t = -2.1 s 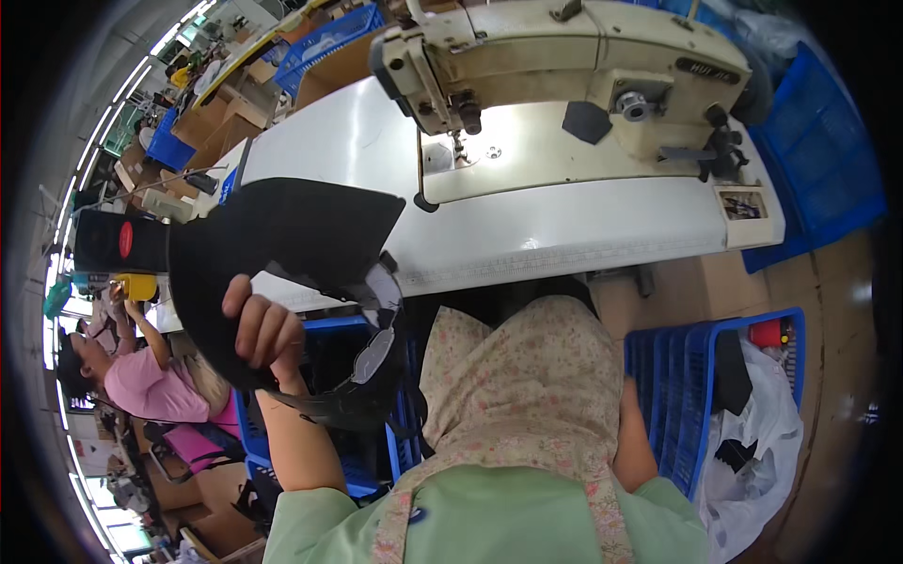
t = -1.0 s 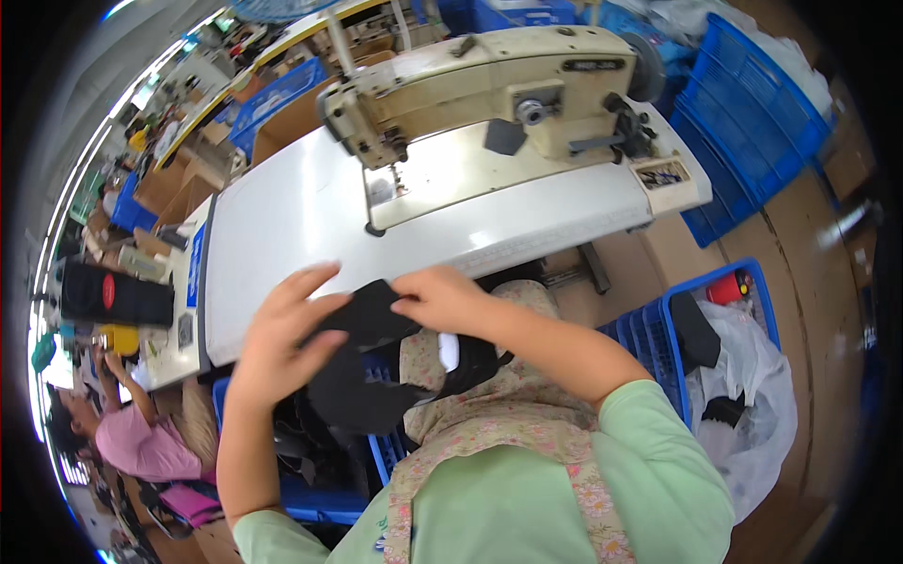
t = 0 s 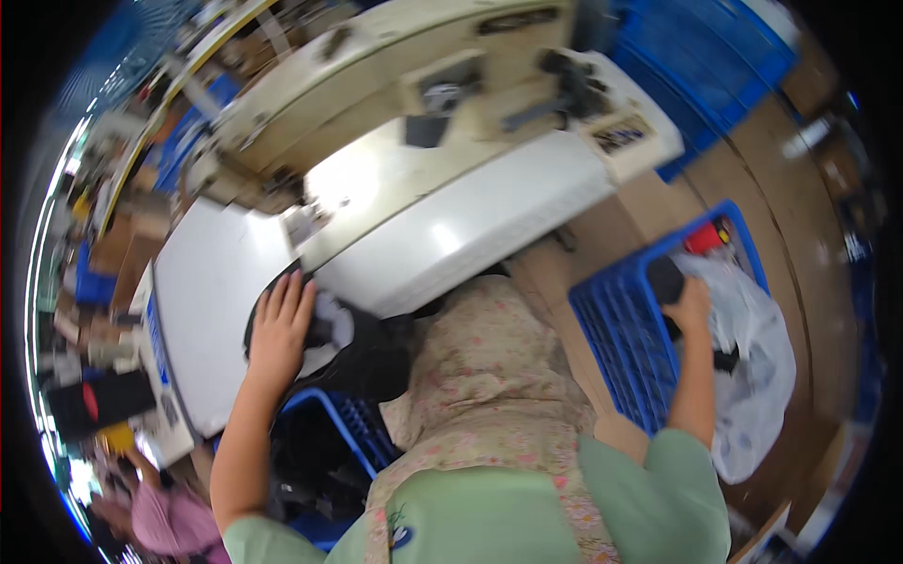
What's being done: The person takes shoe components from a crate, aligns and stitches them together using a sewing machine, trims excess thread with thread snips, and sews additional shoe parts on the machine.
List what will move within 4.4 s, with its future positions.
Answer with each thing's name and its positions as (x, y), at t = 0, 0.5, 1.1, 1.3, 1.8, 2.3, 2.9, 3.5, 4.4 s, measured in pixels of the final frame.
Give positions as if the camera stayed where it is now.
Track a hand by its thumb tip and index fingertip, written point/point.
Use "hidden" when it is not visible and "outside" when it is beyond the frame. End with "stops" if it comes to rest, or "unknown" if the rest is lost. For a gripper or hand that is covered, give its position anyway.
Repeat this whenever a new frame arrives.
black shoe upper with scalloped edge: (341, 343) (351, 305) (350, 300) (350, 300) (349, 301) (344, 294) (345, 291) stops
small black fabric panel with gray backing: (666, 279) (387, 219) (321, 173) stops
left hand: (294, 323)/(307, 282) (323, 290)/(329, 257) (331, 299)/(334, 257) (332, 301)/(333, 254) (332, 299)/(335, 249) (324, 275)/(330, 236) (330, 282)/(333, 239) (333, 275)/(334, 235) (330, 273)/(331, 237)
right hand: (665, 306)/(685, 279) (450, 248)/(409, 194) (368, 254)/(347, 237) (366, 253)/(344, 242) (365, 248)/(345, 242) (357, 235)/(339, 229) stops

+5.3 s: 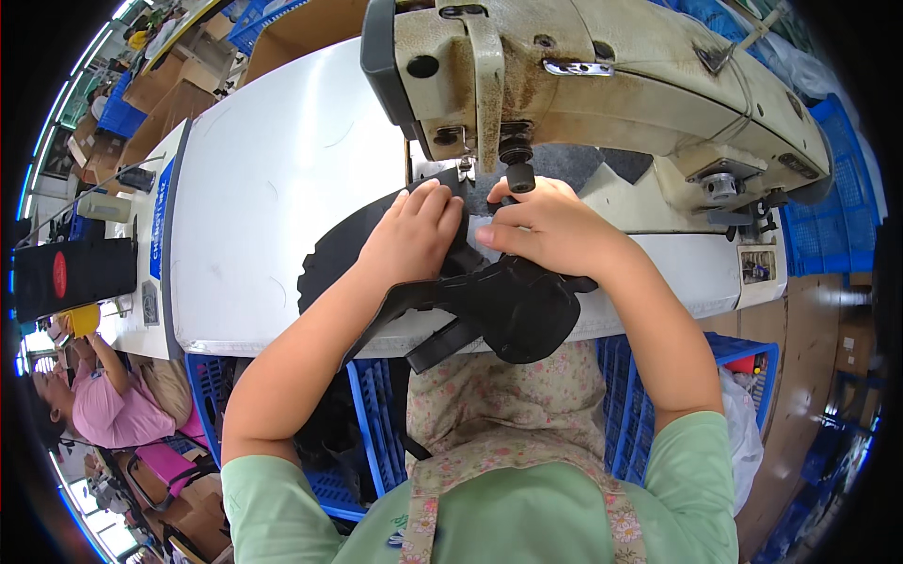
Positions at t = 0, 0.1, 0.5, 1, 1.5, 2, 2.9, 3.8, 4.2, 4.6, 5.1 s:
black shoe upper with scalloped edge: (454, 268) (454, 264) (446, 247) (446, 233) (446, 233) (424, 194) (405, 226) (401, 225) (400, 226) (402, 220) (400, 212)
small black fabric panel with gray backing: (567, 164) (567, 164) (567, 164) (567, 164) (567, 216) (565, 265) (544, 259) (535, 256) (537, 252) (532, 242) (535, 245)
left hand: (441, 239)/(459, 200) (438, 229)/(447, 196) (436, 203)/(448, 171) (443, 177)/(439, 173) (423, 303)/(433, 306) (436, 232)/(425, 203) (444, 251)/(437, 217) (455, 261)/(443, 213) (447, 258)/(441, 211) (465, 255)/(448, 207) (461, 245)/(450, 204)
right hand: (481, 245)/(499, 232) (478, 239)/(494, 227) (486, 201)/(496, 206) (488, 177)/(502, 197) (496, 180)/(501, 187) (486, 220)/(478, 228) (491, 226)/(482, 190) (502, 225)/(495, 194) (503, 226)/(492, 190) (506, 218)/(489, 180) (503, 209)/(485, 174)

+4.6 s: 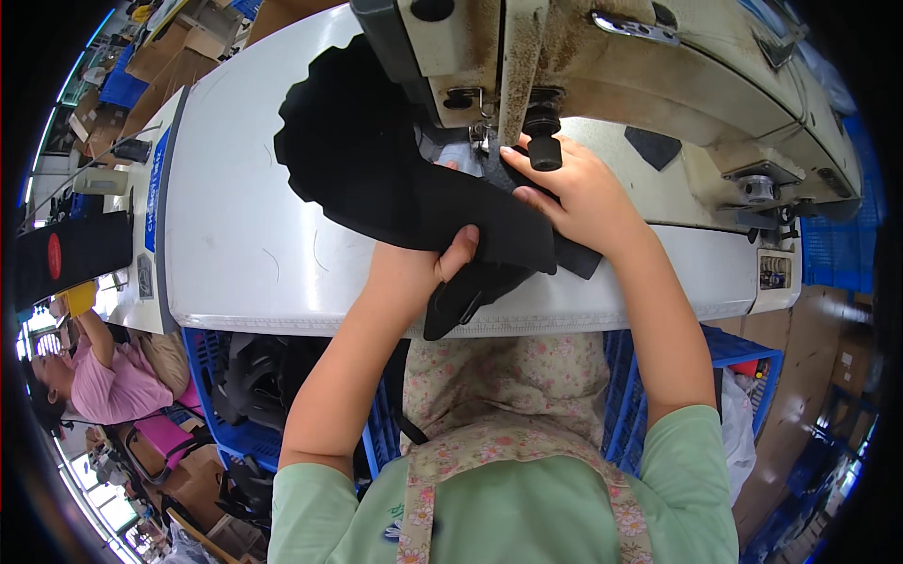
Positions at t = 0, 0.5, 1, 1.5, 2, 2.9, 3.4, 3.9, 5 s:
black shoe upper with scalloped edge: (406, 190) (405, 182) (409, 161) (404, 173) (399, 178) (396, 169) (395, 155) (392, 151) (390, 143)
small black fabric panel with gray backing: (550, 226) (551, 225) (546, 228) (528, 216) (524, 215) (524, 193) (521, 182) (514, 183) (514, 171)
left hand: (473, 231)/(458, 178) (470, 221)/(460, 174) (450, 235)/(435, 191) (472, 289)/(468, 207) (481, 288)/(476, 206) (474, 261)/(472, 198) (464, 238)/(467, 180) (469, 246)/(470, 177) (458, 226)/(463, 181)
right hand: (521, 194)/(504, 151) (518, 184)/(501, 145) (510, 185)/(503, 149) (507, 185)/(499, 149) (502, 190)/(494, 152) (523, 185)/(502, 167) (518, 168)/(492, 142) (514, 172)/(497, 152) (524, 172)/(510, 155)

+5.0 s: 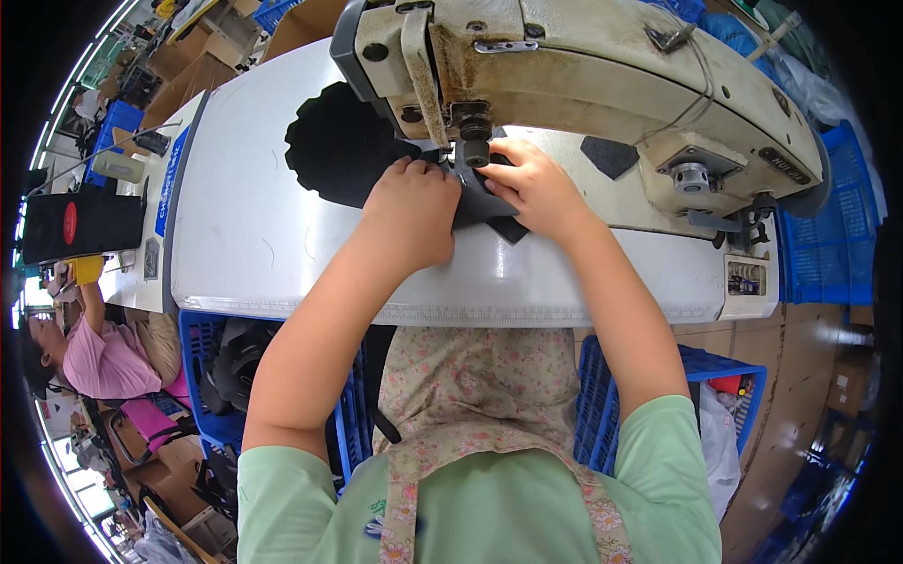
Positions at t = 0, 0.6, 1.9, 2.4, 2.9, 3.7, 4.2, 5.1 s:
left hand: (431, 229)/(438, 190) (433, 223)/(440, 206) (419, 215)/(436, 192) (416, 231)/(439, 184) (425, 222)/(444, 186) (439, 215)/(450, 186) (415, 211)/(439, 182) (407, 200)/(433, 170)
right hand: (492, 184)/(480, 169) (504, 183)/(481, 171) (511, 209)/(483, 180) (518, 187)/(489, 176) (506, 199)/(480, 184) (515, 213)/(485, 189) (500, 217)/(471, 192) (495, 209)/(463, 183)

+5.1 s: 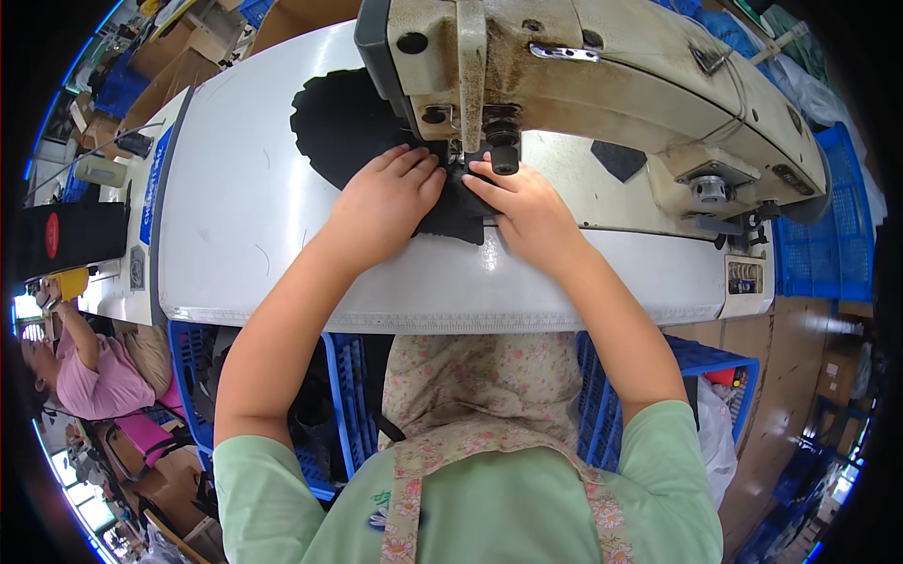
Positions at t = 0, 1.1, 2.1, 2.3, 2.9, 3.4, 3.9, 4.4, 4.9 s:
black shoe upper with scalloped edge: (381, 138) (379, 145) (383, 147) (381, 144) (385, 155) (378, 162) (371, 148) (371, 140) (366, 128)
small black fabric panel with gray backing: (480, 176) (477, 182) (482, 173) (480, 168) (480, 158) stops
left hand: (410, 201)/(437, 170) (404, 228)/(437, 183) (413, 214)/(443, 177) (424, 208)/(446, 173) (444, 198)/(454, 164) (435, 212)/(446, 171) (418, 202)/(435, 171) (402, 204)/(434, 168) (394, 187)/(431, 154)
right hand: (502, 210)/(469, 183) (503, 198)/(474, 183) (499, 200)/(473, 176) (501, 196)/(481, 179) (512, 178)/(490, 164) (511, 179)/(488, 163) (504, 194)/(484, 182) stops

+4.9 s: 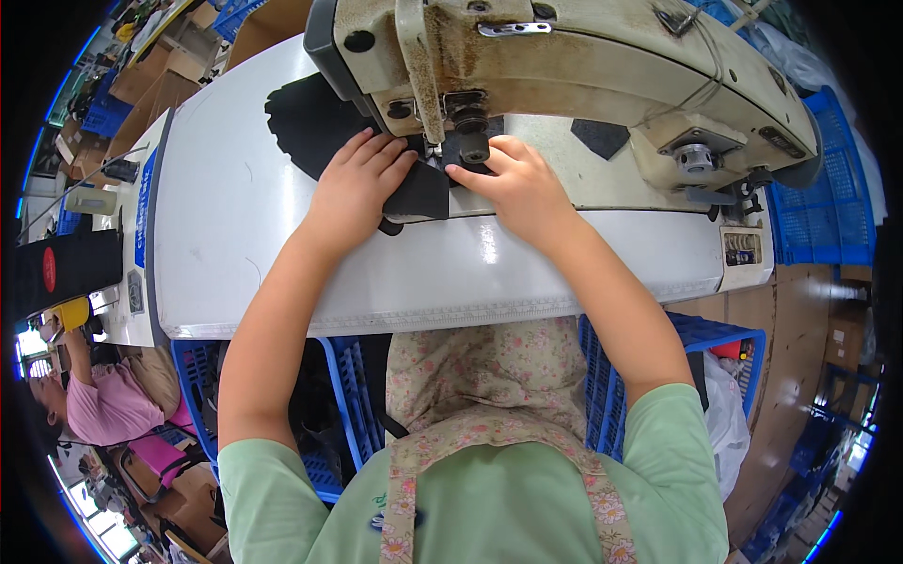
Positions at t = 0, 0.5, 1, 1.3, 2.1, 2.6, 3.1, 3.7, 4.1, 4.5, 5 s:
black shoe upper with scalloped edge: (343, 130) (328, 118) (364, 160) (356, 165) (357, 159) (357, 153) (354, 138) (350, 135) (354, 133) (355, 139) (363, 131)
small black fabric panel with gray backing: (463, 147) (468, 145) (479, 136) (477, 138) (467, 157) (466, 168) (459, 147) hidden hidden hidden hidden
left hand: (377, 186)/(411, 149) (393, 200)/(407, 157) (434, 224)/(425, 190) (407, 232)/(422, 190) (403, 231)/(424, 189) (398, 224)/(419, 186) (392, 201)/(412, 167) (393, 194)/(416, 155) (399, 191)/(415, 164) (440, 201)/(445, 177) (426, 208)/(426, 190)
right hand: (489, 183)/(459, 171) (491, 185)/(457, 170) (474, 211)/(455, 192) (479, 205)/(453, 200) (482, 203)/(451, 192) (482, 196)/(452, 186) (476, 179)/(451, 169) (477, 172)/(453, 163) (482, 171)/(455, 159) (482, 170)/(453, 156) (497, 144)/(484, 120)

